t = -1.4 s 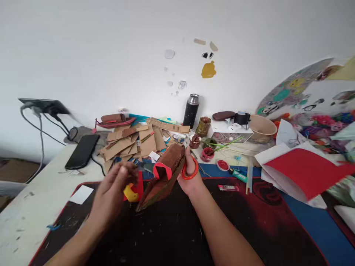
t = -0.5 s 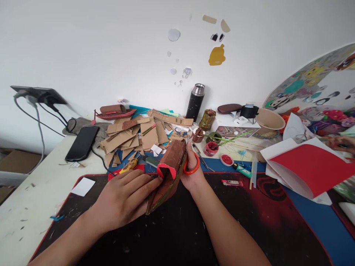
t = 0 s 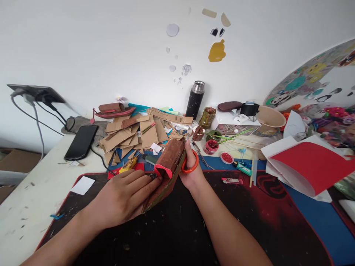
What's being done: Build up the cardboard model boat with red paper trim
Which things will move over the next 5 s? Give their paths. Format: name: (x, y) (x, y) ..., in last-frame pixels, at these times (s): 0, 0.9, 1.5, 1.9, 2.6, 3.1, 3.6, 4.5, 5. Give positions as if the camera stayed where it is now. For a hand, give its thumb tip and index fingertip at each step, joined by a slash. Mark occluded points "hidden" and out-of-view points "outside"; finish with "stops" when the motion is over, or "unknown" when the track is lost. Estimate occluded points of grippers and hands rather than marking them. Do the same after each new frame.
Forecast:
left hand: (151, 192)/(161, 180) (155, 193)/(161, 182) (150, 194)/(162, 183) (152, 191)/(162, 182) (154, 190)/(161, 181) (156, 191)/(162, 182) (156, 192)/(164, 181) (159, 188)/(167, 183) (160, 190)/(173, 176)

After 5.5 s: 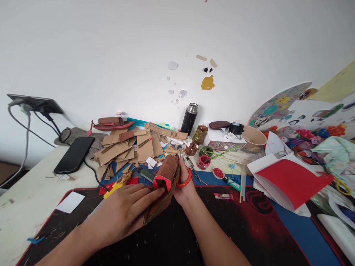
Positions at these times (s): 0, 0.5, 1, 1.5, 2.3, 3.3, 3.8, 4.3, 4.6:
brown cardboard model boat with red trim: (165, 183) (161, 180) (152, 188) (136, 186) (98, 183) (95, 194) (95, 191) (96, 189) (96, 188)
scissors with red and yellow handles: (185, 166) (185, 163) (178, 168) (177, 168) (164, 230) (169, 223) stops
left hand: (151, 207)/(165, 193) (147, 204)/(146, 165) (147, 198)/(146, 170) (132, 185)/(131, 165) (99, 182)/(106, 161) (81, 207)/(103, 178) unknown
right hand: (180, 154)/(169, 161) (183, 154)/(173, 158) (169, 162)/(167, 164) (174, 159)/(164, 162) (154, 260)/(160, 228) (136, 150)/(139, 149) (122, 137)/(129, 133) stops

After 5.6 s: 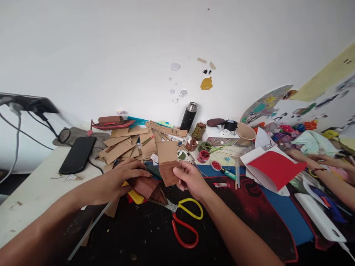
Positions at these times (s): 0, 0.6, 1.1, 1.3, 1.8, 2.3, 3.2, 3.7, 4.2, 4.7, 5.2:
brown cardboard model boat with red trim: (146, 188) (153, 189) (161, 193) (161, 193) (161, 193) (161, 193) (161, 193) (154, 181) (158, 182) (161, 176) (166, 179)
cardboard piece with a brown-painted end: (169, 163) (167, 169) (166, 168) (166, 168) (157, 160) (155, 159) (162, 178) (170, 156) (173, 162) (183, 151) (184, 151)
left hand: (129, 182)/(152, 177) (141, 187)/(156, 174) (163, 172)/(156, 170) (165, 166)/(160, 165) (158, 156)/(149, 159) (155, 163)/(149, 159) (163, 178)/(160, 174) (152, 175)/(145, 159) (155, 185)/(152, 162) (157, 179)/(158, 154) (161, 179)/(162, 156)
right hand: (171, 168)/(173, 172) (168, 177)/(171, 179) (166, 176)/(170, 179) (166, 176)/(169, 179) (176, 173)/(178, 179) (175, 193)/(179, 194) (169, 176)/(173, 174) (174, 152)/(177, 160) (179, 157)/(181, 164) (187, 151)/(185, 156) (188, 149)/(186, 155)

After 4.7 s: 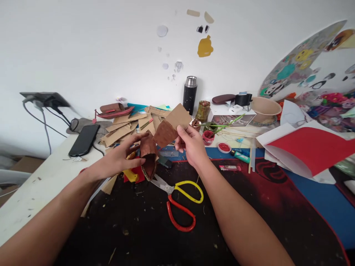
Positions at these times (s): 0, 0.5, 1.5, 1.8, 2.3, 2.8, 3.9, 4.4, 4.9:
brown cardboard model boat with red trim: (148, 154) (156, 157) (162, 159) (164, 158) (161, 158) (162, 159) hidden (163, 158) (163, 158)
cardboard piece with a brown-painted end: (172, 126) (174, 125) (174, 125) (171, 128) (164, 137) (161, 140) (160, 141) (159, 139) (160, 138)
left hand: (147, 158)/(151, 134) (154, 160)/(156, 137) (159, 161)/(161, 141) (164, 156)/(168, 132) (158, 156)/(165, 130) (157, 158)/(164, 133) unknown
right hand: (176, 124)/(179, 134) (178, 123)/(181, 132) (179, 122)/(182, 133) (174, 126)/(179, 135) (165, 135)/(174, 143) (164, 140)/(174, 147) (168, 151)/(172, 152) (168, 149)/(172, 154) (167, 149)/(172, 155)

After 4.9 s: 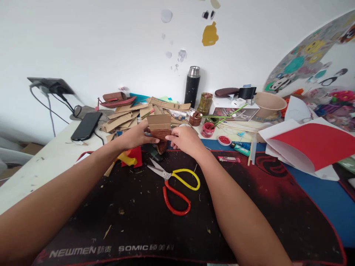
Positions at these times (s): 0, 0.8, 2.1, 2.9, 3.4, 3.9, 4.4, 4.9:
brown cardboard model boat with red trim: (161, 146) (160, 146) (161, 136) stops
cardboard piece with a brown-painted end: (160, 126) (163, 127) (157, 115) (77, 101) (64, 105) (51, 104) (73, 116) (98, 142)
yellow hot glue gun: (124, 157) (124, 157) (124, 157) (124, 157) (121, 154) (126, 158) (139, 135) (165, 133)
left hand: (162, 141)/(163, 130) (158, 142)/(163, 127) (157, 122)/(156, 123) (92, 109)/(89, 110) (81, 114)/(80, 115) (70, 113)/(69, 118) (77, 122)/(81, 122) unknown
right hand: (166, 137)/(171, 144) (168, 138)/(172, 144) (170, 122)/(170, 129) (160, 129)/(161, 135) (101, 173)/(124, 155) (116, 172)/(130, 156) (119, 140)/(129, 142) (145, 134)/(152, 150)

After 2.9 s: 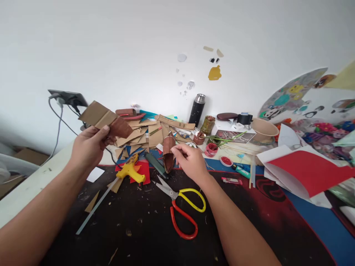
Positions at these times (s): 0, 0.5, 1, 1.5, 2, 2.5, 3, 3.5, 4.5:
brown cardboard model boat with red trim: (169, 151) (169, 151) (169, 151) (169, 151) (169, 151) (169, 151) (170, 147) (162, 142) (132, 140)
cardboard piece with a brown-painted end: (106, 121) (95, 124) (84, 123) (99, 133) (115, 157) (129, 178) stops
yellow hot glue gun: (129, 169) (130, 170) (133, 173) (152, 153) (176, 152) (159, 157) (152, 165) (153, 165) (172, 148)
left hand: (115, 128)/(110, 127) (105, 132)/(102, 132) (96, 130)/(92, 134) (100, 138)/(100, 138) unknown
right hand: (172, 149)/(172, 153) (114, 189)/(134, 170) (125, 187)/(137, 172) (138, 159)/(143, 160) (162, 154)/(164, 168) (157, 163)/(155, 175) (146, 172)/(149, 185) (148, 171)/(149, 188) (162, 145)/(166, 172)

